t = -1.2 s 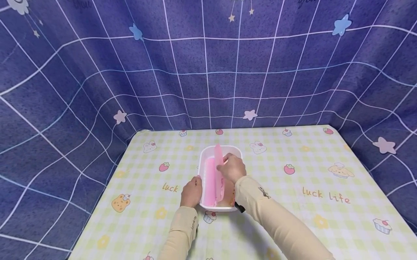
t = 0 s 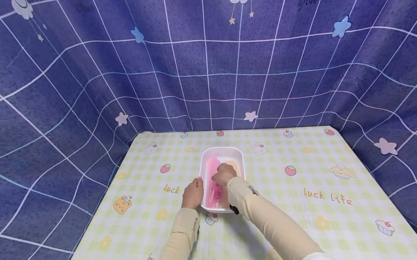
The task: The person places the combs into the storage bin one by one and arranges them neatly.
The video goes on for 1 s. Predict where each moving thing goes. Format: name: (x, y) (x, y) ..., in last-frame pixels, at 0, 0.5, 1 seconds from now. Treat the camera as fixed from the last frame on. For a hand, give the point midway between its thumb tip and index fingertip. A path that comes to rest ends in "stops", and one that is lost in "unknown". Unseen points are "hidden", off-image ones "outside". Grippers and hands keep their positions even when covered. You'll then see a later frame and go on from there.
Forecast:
right hand: (212, 174) (213, 168) (222, 163)

